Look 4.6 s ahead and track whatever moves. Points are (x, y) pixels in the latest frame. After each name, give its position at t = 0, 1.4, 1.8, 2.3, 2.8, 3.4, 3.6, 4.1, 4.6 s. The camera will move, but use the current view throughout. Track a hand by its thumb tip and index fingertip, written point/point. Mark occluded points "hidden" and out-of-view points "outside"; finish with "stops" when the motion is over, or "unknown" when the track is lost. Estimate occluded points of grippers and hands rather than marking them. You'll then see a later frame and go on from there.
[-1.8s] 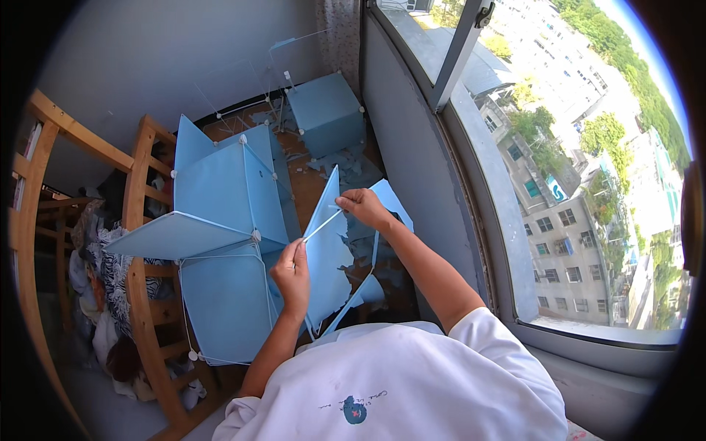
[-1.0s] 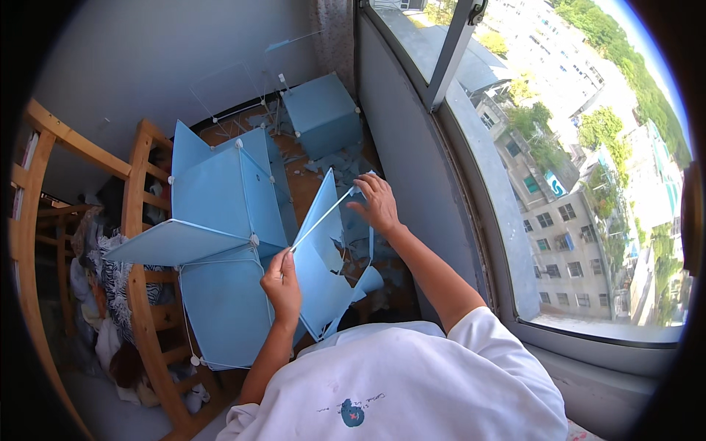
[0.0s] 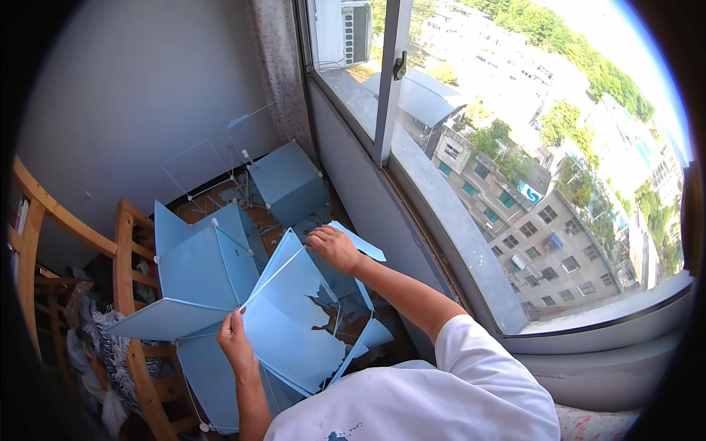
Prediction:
left hand: (235, 312)/(242, 309) (250, 325)/(252, 321) (244, 323)/(249, 320) (246, 326)/(249, 323) (244, 330)/(248, 326) (238, 333)/(242, 328) (239, 333)/(244, 327) (247, 336)/(250, 331) (257, 331)/(261, 325)
right hand: (311, 248)/(313, 241) (307, 255)/(311, 254) (318, 259)/(315, 244) (326, 246)/(323, 243) (322, 238)/(319, 234) (340, 234)/(344, 226) (324, 240)/(335, 231) (329, 235)/(335, 230) (313, 255)/(316, 256)

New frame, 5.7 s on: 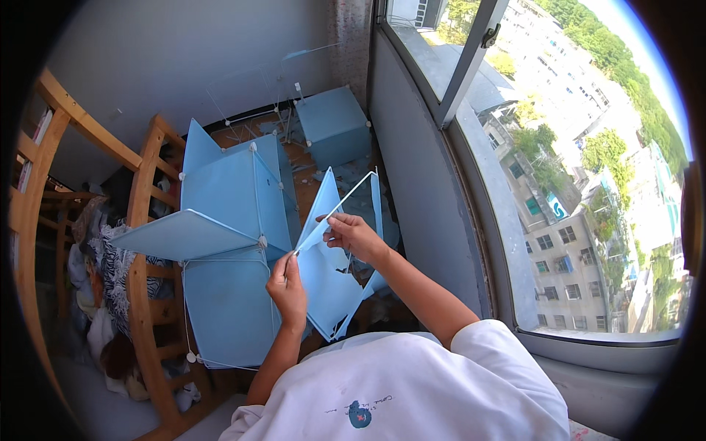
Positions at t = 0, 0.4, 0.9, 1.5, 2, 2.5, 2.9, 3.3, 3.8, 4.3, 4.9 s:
left hand: (289, 259)/(292, 255) (295, 256)/(295, 248) (283, 249)/(284, 245) (299, 247)/(295, 236) (310, 248)/(305, 239) (308, 252)/(307, 242) (311, 248)/(311, 241) (307, 247)/(307, 242) (295, 247)/(294, 242) (314, 256)/(311, 252) (314, 255)/(309, 257)
right hand: (331, 217)/(318, 220) (322, 224)/(313, 234) (309, 241)/(317, 244) (302, 230)/(318, 239) (301, 238)/(315, 250) (328, 223)/(332, 231) (315, 243)/(322, 248) (325, 235)/(338, 249) (331, 230)/(333, 215) (315, 250)/(321, 243) (313, 250)/(318, 246)

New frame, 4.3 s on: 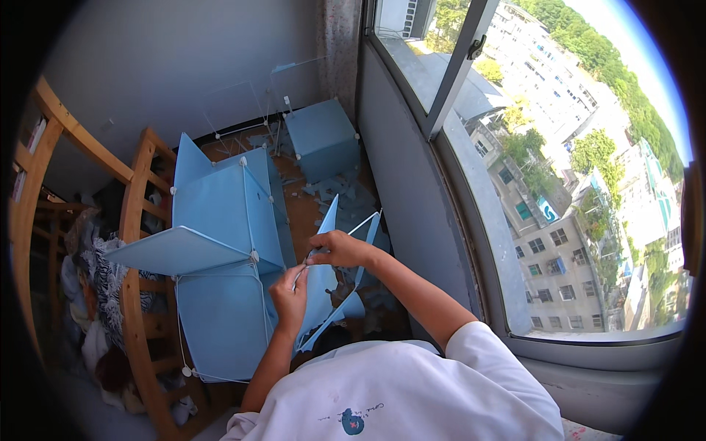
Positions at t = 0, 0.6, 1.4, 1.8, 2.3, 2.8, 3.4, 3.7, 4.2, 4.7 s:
right hand: (307, 263)/(313, 256) (305, 263)/(310, 260) (318, 243)/(320, 236) (311, 262)/(320, 258) (303, 251)/(311, 252) (313, 245)/(322, 240) (316, 254)/(322, 246) (318, 255)/(321, 249) (314, 249)/(320, 247) (307, 252)/(324, 243)

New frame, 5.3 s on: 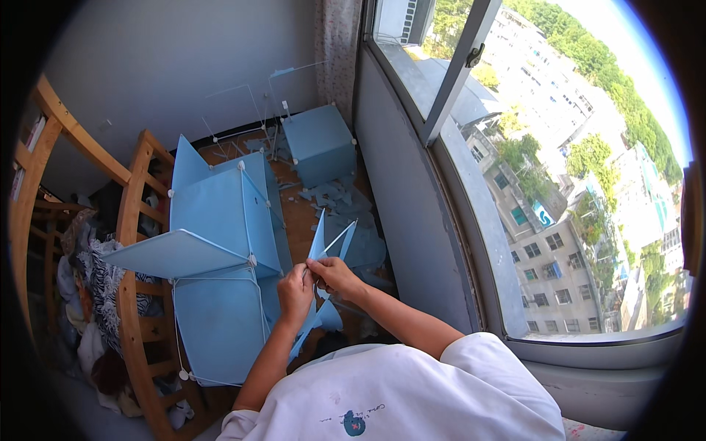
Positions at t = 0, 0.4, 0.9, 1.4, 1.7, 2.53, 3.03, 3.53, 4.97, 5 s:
bunch of torn blue plastic panels with wire frames: (322, 289) (321, 289) (322, 286) (322, 282) (327, 280) (310, 275) (317, 272) stops
left hand: (309, 269)/(308, 268) (304, 266)/(304, 262) (298, 263)/(298, 262) (293, 267)/(294, 266) (301, 273)/(300, 271) (277, 264)/(279, 262) (281, 268)/(281, 264) (280, 273)/(281, 270) (255, 273)/(262, 269) (255, 273)/(261, 270)
right hand: (309, 258)/(308, 276) (308, 258)/(310, 273) (326, 255)/(335, 258) (373, 224)/(376, 227) (368, 216)/(366, 223) (358, 242)/(357, 242) (344, 215)/(351, 206) (358, 205)/(360, 203) (361, 187)/(356, 190) (361, 187)/(356, 191)

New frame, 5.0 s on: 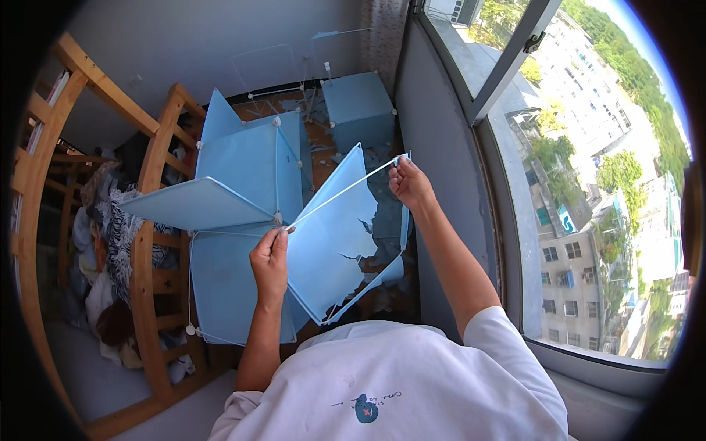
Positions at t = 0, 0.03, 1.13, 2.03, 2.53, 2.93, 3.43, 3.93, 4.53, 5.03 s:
bunch of torn blue plastic panels with wire frames: (344, 235) (344, 235) (348, 237) (349, 236) (348, 237) (349, 237) (348, 241) (347, 250) (336, 233) (323, 238)
left hand: (283, 232)/(290, 228) (282, 232)/(289, 228) (294, 233)/(299, 230) (300, 234)/(304, 231) (295, 233)/(300, 229) (303, 234)/(306, 231) (311, 236)/(311, 232) (310, 227)/(312, 224) (273, 232)/(280, 227) (249, 251)/(256, 245)
right hand: (403, 156)/(397, 159) (402, 156)/(397, 159) (399, 153)/(391, 159) (404, 162)/(400, 157) (402, 160)/(391, 173) (403, 159)/(398, 180) (381, 175)/(395, 192) (341, 218)/(359, 225) (392, 183)/(413, 167) (381, 158)/(381, 156)

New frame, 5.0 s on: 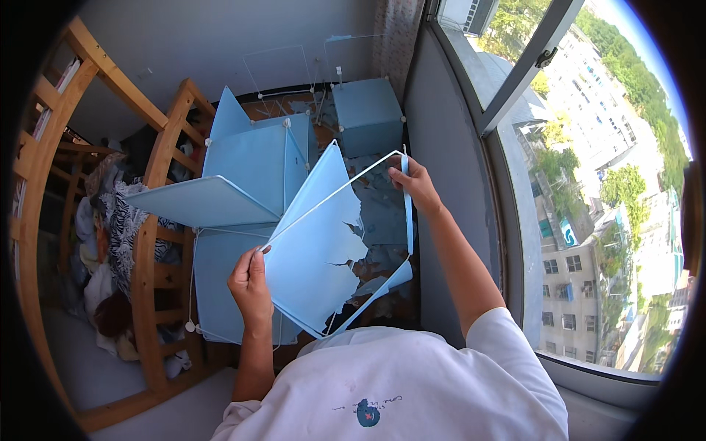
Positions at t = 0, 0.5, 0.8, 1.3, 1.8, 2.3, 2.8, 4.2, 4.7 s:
bunch of torn blue plastic panels with wire frames: (331, 243) (334, 242) (334, 244) (333, 240) (334, 239) (332, 240) (312, 227) (320, 237) (324, 235)
left hand: (257, 252)/(264, 247) (260, 254)/(267, 248) (261, 262)/(268, 255) (263, 265)/(270, 257) (264, 268)/(269, 261) (251, 269)/(257, 262) (221, 260)/(231, 252) (234, 251)/(244, 246) (237, 249)/(247, 244)
right hand: (392, 166)/(391, 163) (416, 151)/(405, 163) (417, 148)/(404, 161) (408, 156)/(397, 163) (413, 158)/(402, 167) (446, 170)/(436, 174) (407, 173)/(401, 176) (396, 151)/(390, 151) (404, 150)/(395, 154)

